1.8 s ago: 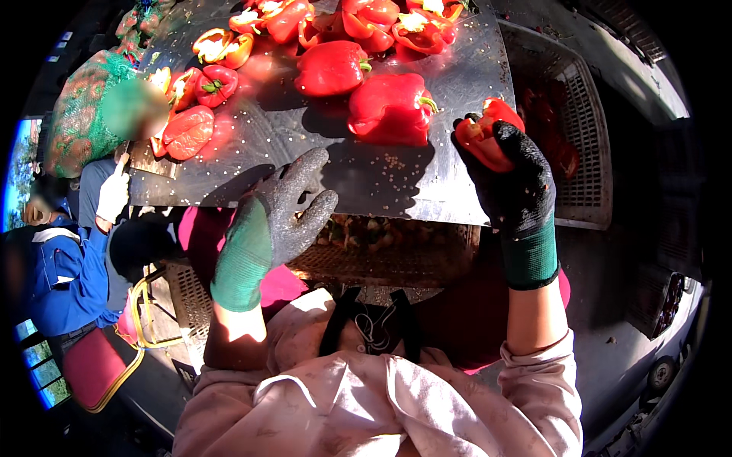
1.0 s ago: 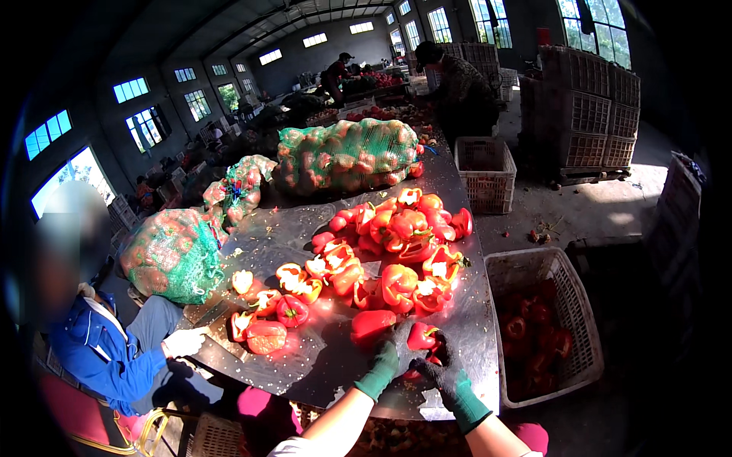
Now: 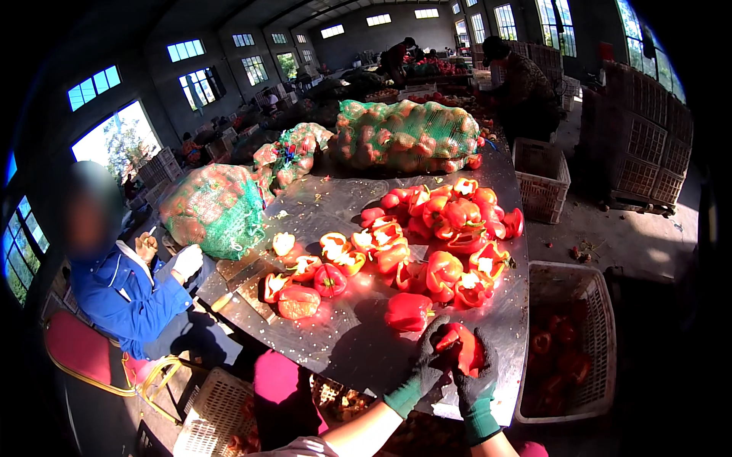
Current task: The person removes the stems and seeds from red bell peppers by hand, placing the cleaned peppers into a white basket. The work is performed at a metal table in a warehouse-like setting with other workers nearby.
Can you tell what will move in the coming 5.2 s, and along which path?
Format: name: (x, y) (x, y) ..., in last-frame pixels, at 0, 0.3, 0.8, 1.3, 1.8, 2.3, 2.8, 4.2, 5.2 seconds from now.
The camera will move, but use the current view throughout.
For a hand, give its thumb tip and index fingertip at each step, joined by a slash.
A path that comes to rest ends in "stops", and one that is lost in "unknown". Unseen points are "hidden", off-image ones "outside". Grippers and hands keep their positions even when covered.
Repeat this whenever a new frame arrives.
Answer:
large red bell pepper: (460, 346) (474, 353) (471, 351) (461, 363) (474, 366) (481, 356) (500, 345) hidden hidden
red bell pepper: (408, 312) (408, 312) (408, 312) (408, 312) (408, 312) (408, 312) (408, 312) (447, 353) (455, 376)
pepper core with seeds: hidden hidden hidden hidden (448, 362) (430, 342) (392, 409) hidden hidden
left hand: (457, 349)/(445, 320) (461, 367)/(457, 332) (457, 360)/(436, 324) (453, 368)/(445, 348) (450, 371)/(442, 357) (438, 349)/(424, 328) (379, 416)/(392, 388) (450, 367)/(440, 334) (445, 374)/(459, 339)
right hand: (452, 363)/(478, 335) (477, 351)/(481, 337) (472, 361)/(474, 343) (473, 367)/(477, 348) (467, 379)/(482, 358) (488, 372)/(488, 357) (482, 382)/(506, 358) (455, 359)/(458, 344) (454, 375)/(451, 356)

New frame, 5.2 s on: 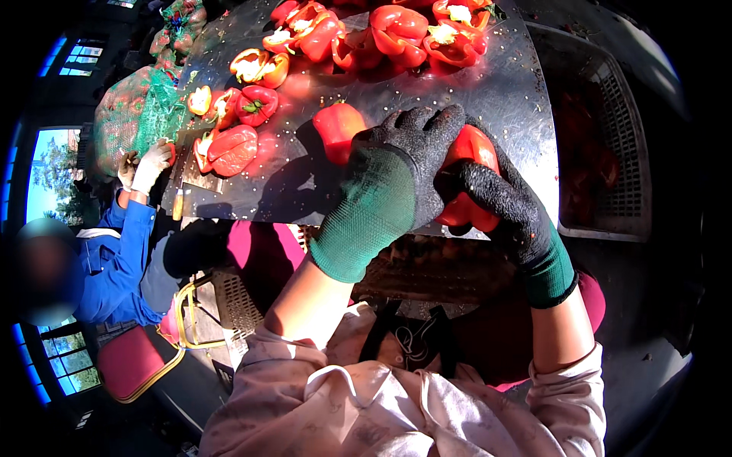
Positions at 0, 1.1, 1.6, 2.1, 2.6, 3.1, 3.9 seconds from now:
red bell pepper: (469, 177) (496, 159) hidden hidden hidden hidden hidden
torn red pepper piece: (340, 131) (340, 131) (355, 119) (421, 146) (456, 160) (455, 177) (592, 81)
left hand: (454, 176)/(459, 115) (380, 224)/(367, 211) (358, 131)/(330, 104) (436, 169)/(374, 120) (442, 161)/(429, 131) (444, 165)/(438, 135) (401, 158)/(398, 127)
right hand: (471, 180)/(454, 146) (511, 175)/(508, 129) (533, 135)/(511, 117) (471, 161)/(432, 139) (457, 180)/(477, 128) (453, 196)/(455, 138) (561, 128)/(565, 107)

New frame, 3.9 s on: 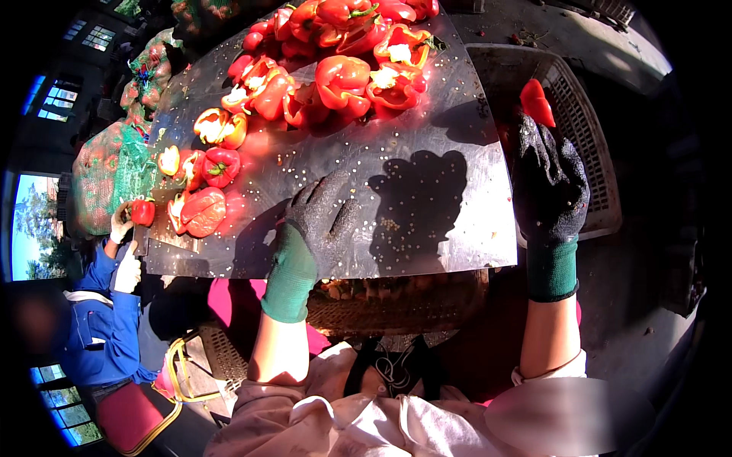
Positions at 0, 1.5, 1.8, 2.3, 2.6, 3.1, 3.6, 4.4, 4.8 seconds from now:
red pepper half: (343, 83) (421, 237) (457, 206) (527, 144) hidden hidden hidden hidden hidden
red pepper half: (395, 88) (395, 88) (395, 88) (421, 118) (421, 124) (433, 159) (425, 182) (404, 223) (457, 170)
red pepper half: hidden (367, 97) (367, 97) (369, 90) (370, 85) (345, 208) stops
left hand: (362, 206)/(357, 177) (359, 231)/(377, 188) (321, 280)/(318, 242) (408, 105)/(428, 88) (413, 116)/(434, 98) (408, 176)/(412, 127) (407, 181)/(406, 153) (348, 288)/(346, 255) (357, 237)/(356, 211)
right hand: (509, 156)/(512, 134) (430, 259)/(412, 201) (383, 271)/(352, 242) (555, 168)/(538, 137) (473, 175)/(476, 156) (414, 181)/(426, 143) (422, 194)/(425, 151) (429, 223)/(402, 182) (460, 189)/(453, 165)

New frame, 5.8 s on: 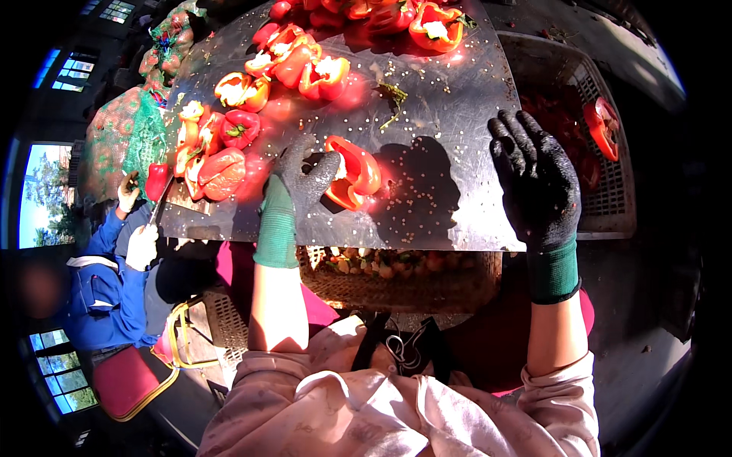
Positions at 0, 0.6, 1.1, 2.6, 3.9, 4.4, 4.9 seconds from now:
red pepper half: (352, 174) (411, 174) (439, 193) hidden hidden hidden hidden
red pepper half: (324, 78) (324, 78) (324, 78) (324, 78) (425, 170) (438, 201) (453, 204)
pepper core with seeds: hidden hidden hidden hidden hidden (401, 179) (324, 156)
left hand: (335, 159)/(317, 142) (384, 197)/(371, 162) (401, 215)/(401, 188) (417, 265)/(427, 264) (405, 174)/(398, 125) (412, 194)/(404, 164) (322, 182)/(317, 156)
right hand: (553, 140)/(524, 114) (389, 211)/(421, 144) (433, 206)/(437, 160) (565, 142)/(533, 107) (409, 191)/(432, 130) (433, 216)/(431, 154) (444, 220)/(431, 163)

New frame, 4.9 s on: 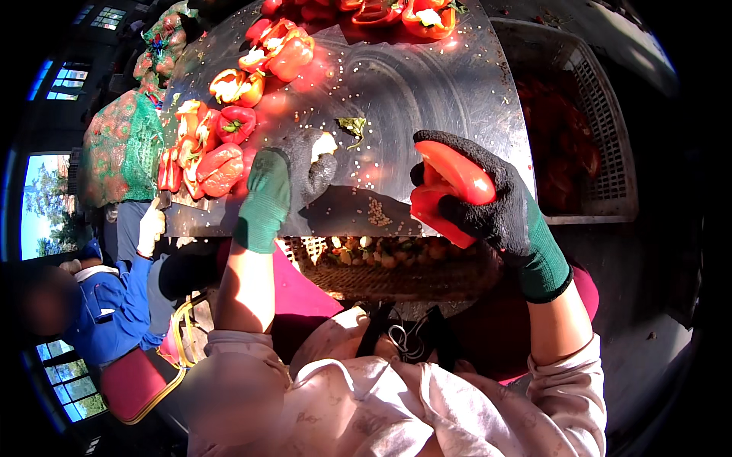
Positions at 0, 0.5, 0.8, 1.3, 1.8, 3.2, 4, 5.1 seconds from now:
red pepper half: (454, 189) (481, 128) (571, 89) hidden hidden hidden hidden hidden
red pepper half: (377, 11) (377, 11) (377, 11) (377, 11) (377, 11) (433, 178) (462, 154) (438, 193)
red pepper half with stem: hidden hidden hidden outside outside (373, 49) stops
pepper core with seeds: (324, 145) (358, 225) (363, 242) hidden hidden hidden hidden hidden
left hand: (322, 171)/(316, 146) (328, 127)/(326, 108) (398, 205)/(409, 203) (392, 53)/(386, 33) outside (420, 195)/(411, 149) (456, 154)/(424, 106) (398, 207)/(388, 191)
right hand: (444, 203)/(430, 147) (488, 126)/(479, 99) (548, 116)/(539, 92) (545, 125)/(526, 109) (505, 134)/(490, 123) (440, 169)/(432, 139) (431, 186)/(453, 115) (429, 207)/(427, 162)

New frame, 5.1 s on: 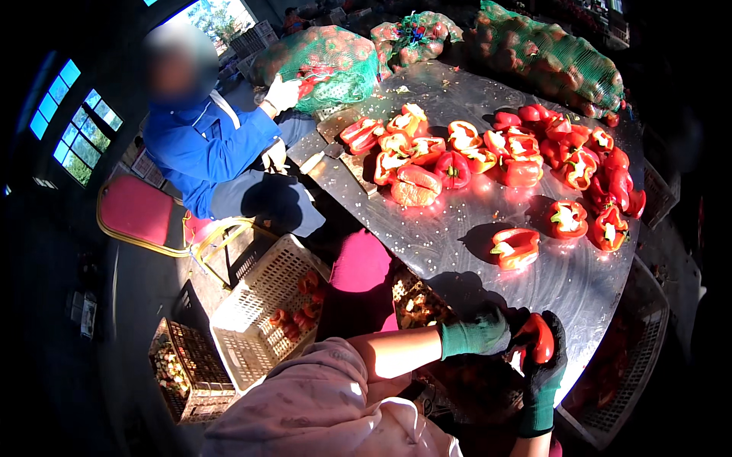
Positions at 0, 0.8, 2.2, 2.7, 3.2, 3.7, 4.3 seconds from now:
red pepper half: (535, 339) (576, 330) hidden hidden hidden hidden hidden
red pepper half: (515, 248) (515, 248) (529, 299) (525, 290) (540, 306) (628, 327) hidden
left hand: (510, 328)/(514, 314) (457, 375)/(453, 358) (519, 297)/(542, 269) (527, 283)/(530, 259) (532, 305)/(546, 278) (492, 322)/(517, 300) (569, 224)/(557, 215)
right hand: (526, 343)/(546, 317) (560, 333)/(586, 308) (531, 318)/(546, 289) (525, 316)/(561, 296) (544, 321)/(572, 297) (629, 347)/(636, 329) (608, 324)/(604, 306)

